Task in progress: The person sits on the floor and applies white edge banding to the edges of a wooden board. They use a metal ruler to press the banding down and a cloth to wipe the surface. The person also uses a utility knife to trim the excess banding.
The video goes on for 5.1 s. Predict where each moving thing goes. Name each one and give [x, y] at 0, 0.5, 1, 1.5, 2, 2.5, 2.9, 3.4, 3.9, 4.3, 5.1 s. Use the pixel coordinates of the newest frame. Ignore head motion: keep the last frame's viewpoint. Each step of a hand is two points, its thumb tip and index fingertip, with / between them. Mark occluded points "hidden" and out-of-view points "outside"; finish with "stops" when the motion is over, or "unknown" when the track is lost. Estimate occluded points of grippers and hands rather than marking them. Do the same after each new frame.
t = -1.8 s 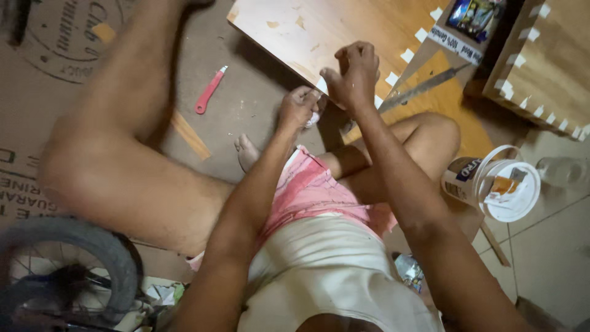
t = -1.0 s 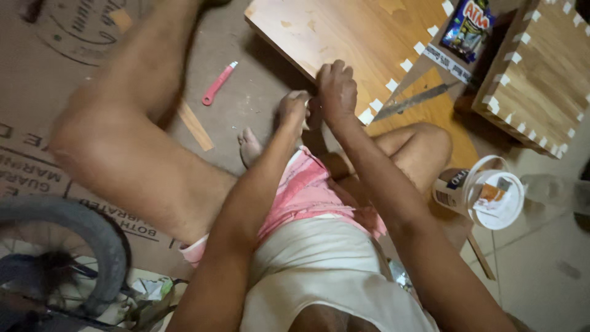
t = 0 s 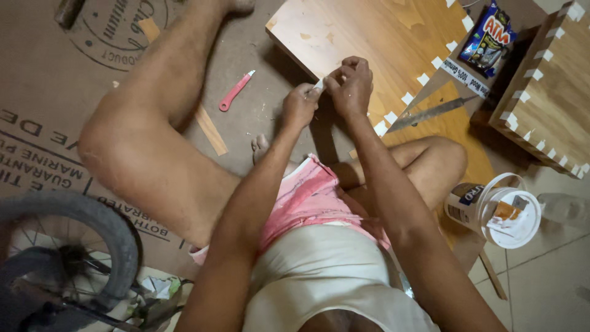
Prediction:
roll of masking tape: [314, 94] [310, 111] [315, 102] [302, 119] [311, 106] [299, 74] [301, 92] [300, 98] [308, 94] [293, 79] [286, 58]
left hand: [316, 89]/[315, 91] [318, 90]/[318, 100] [319, 83]/[322, 88] [300, 94]/[307, 91] [308, 106]/[311, 87] [304, 73]/[302, 71] [305, 69]/[306, 73] [308, 67]/[307, 74] [305, 71]/[309, 77] [294, 83]/[293, 74] [291, 53]/[282, 47]
right hand: [327, 78]/[345, 67] [329, 80]/[347, 65] [325, 78]/[330, 67] [320, 80]/[324, 71] [320, 99]/[322, 89] [313, 62]/[319, 60] [308, 57]/[333, 39] [307, 62]/[323, 37] [309, 63]/[312, 48] [314, 57]/[314, 48] [302, 37]/[307, 37]

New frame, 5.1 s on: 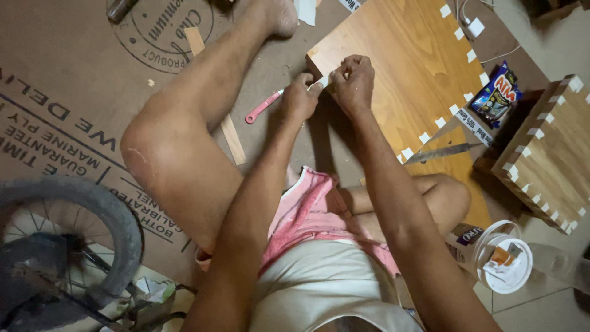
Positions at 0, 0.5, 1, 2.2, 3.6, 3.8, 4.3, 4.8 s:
orange-brown wooden board with tape tabs: [398, 66] [398, 66] [398, 66] [398, 66] [398, 66] [398, 66] [398, 66] [415, 93]
roll of masking tape: [313, 89] [312, 107] [311, 103] [304, 87] [301, 94] [301, 100] [307, 114] [314, 131]
left hand: [320, 86]/[312, 79] [318, 87]/[320, 93] [316, 89]/[320, 92] [313, 81]/[306, 65] [306, 73]/[310, 77] [303, 75]/[307, 77] [303, 107]/[294, 80] [334, 64]/[326, 57]
right hand: [333, 75]/[338, 77] [328, 78]/[348, 67] [325, 80]/[332, 66] [319, 73]/[325, 70] [308, 67]/[320, 57] [312, 67]/[320, 55] [315, 77]/[320, 50] [418, 173]/[433, 165]

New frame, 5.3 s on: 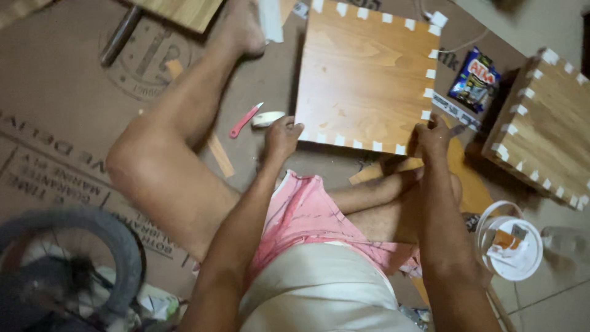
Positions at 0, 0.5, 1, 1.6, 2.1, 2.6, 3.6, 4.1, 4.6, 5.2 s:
orange-brown wooden board with tape tabs: [367, 77] [389, 93] [377, 69] stops
long flat metal file: [455, 131] [455, 131] [441, 128] [455, 121] [394, 88] [315, 93] [278, 43] [289, 36] [291, 33] [284, 28]
left hand: [301, 124]/[295, 120] [257, 116]/[253, 112] [276, 123]/[274, 113] [289, 140]/[288, 132] [358, 139]/[360, 125] [291, 138]/[288, 134] [280, 69]/[272, 49] [291, 56]/[287, 44] [297, 48]/[295, 38] [289, 49]/[286, 44]
right hand: [420, 126]/[426, 115] [332, 110]/[346, 84] [433, 124]/[445, 124] [454, 120]/[461, 120] [407, 109]/[412, 99] [321, 102]/[322, 80] [318, 61]/[325, 38] [311, 62]/[318, 39] stops

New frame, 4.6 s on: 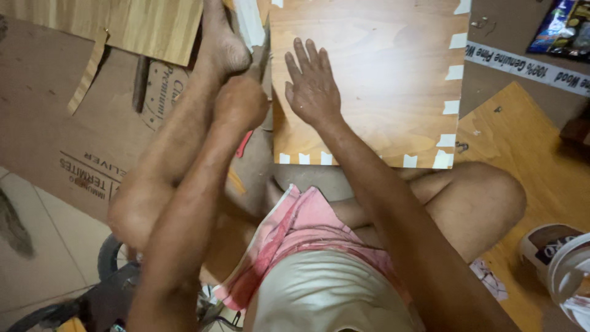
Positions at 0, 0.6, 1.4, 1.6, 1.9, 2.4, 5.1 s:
long flat metal file: [259, 60] [258, 50] [258, 61] [266, 78] [261, 79] [263, 100] [238, 124]
left hand: [255, 91]/[253, 76] [254, 88]/[253, 79] [257, 106]/[252, 86] [267, 104]/[264, 98] [260, 123]/[257, 108] [265, 134]/[261, 119] [247, 142]/[248, 137]
right hand: [286, 84]/[287, 52] [285, 85]/[287, 55] [282, 90]/[288, 57] [278, 91]/[282, 58] [282, 93]/[285, 61] [280, 92]/[284, 61] [281, 73]/[285, 50]

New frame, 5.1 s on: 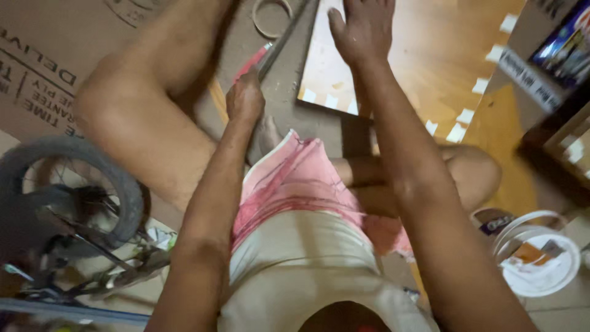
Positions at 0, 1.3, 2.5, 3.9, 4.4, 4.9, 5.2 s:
long flat metal file: [275, 51] hidden [282, 65] stops
pink and white patterned cloth: [496, 248] [496, 248] [361, 71] outside outside [325, 1] outside
left hand: [255, 79]/[256, 74] [306, 105]/[311, 95] [356, 114]/[360, 92] [294, 7]/outside [323, 5]/outside [314, 50]/[304, 31] [314, 41]/[324, 27]
right hand: [333, 13]/outside [353, 90]/[360, 64] [374, 118]/[384, 91] [344, 10]/outside [361, 10]/outside [378, 9]/outside [376, 16]/outside

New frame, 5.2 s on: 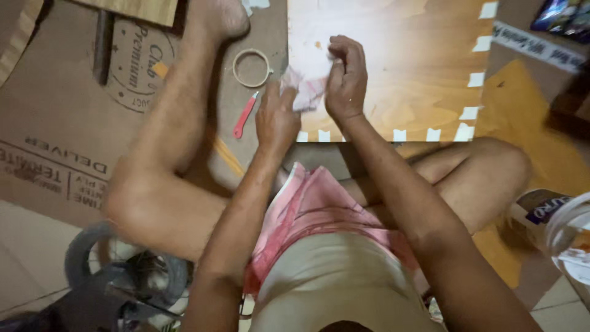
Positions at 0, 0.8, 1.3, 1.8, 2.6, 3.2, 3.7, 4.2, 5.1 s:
orange-brown wooden board with tape tabs: [389, 51] [389, 51] [389, 51] [389, 51] [389, 51] [389, 51] [389, 51] [361, 58] [362, 30]
pink and white patterned cloth: [304, 89] [293, 62] [297, 98] [319, 23] [314, 47] [304, 103] [331, 81] [202, 120] [209, 109]
left hand: [289, 107]/[293, 92] [296, 68]/[284, 60] [291, 97]/[287, 88] [312, 28]/[313, 24] [300, 55]/[302, 48] [299, 111]/[300, 106] [335, 80]/[335, 86] [252, 105]/[241, 91] [327, 103]/[328, 110]
right hand: [341, 70]/[333, 50] [340, 74]/[333, 59] [346, 72]/[343, 53] [342, 72]/[342, 52] [338, 70]/[337, 53] [417, 63]/[403, 52] [446, 123]/[456, 112] [433, 117]/[457, 108] [440, 56]/[471, 37]

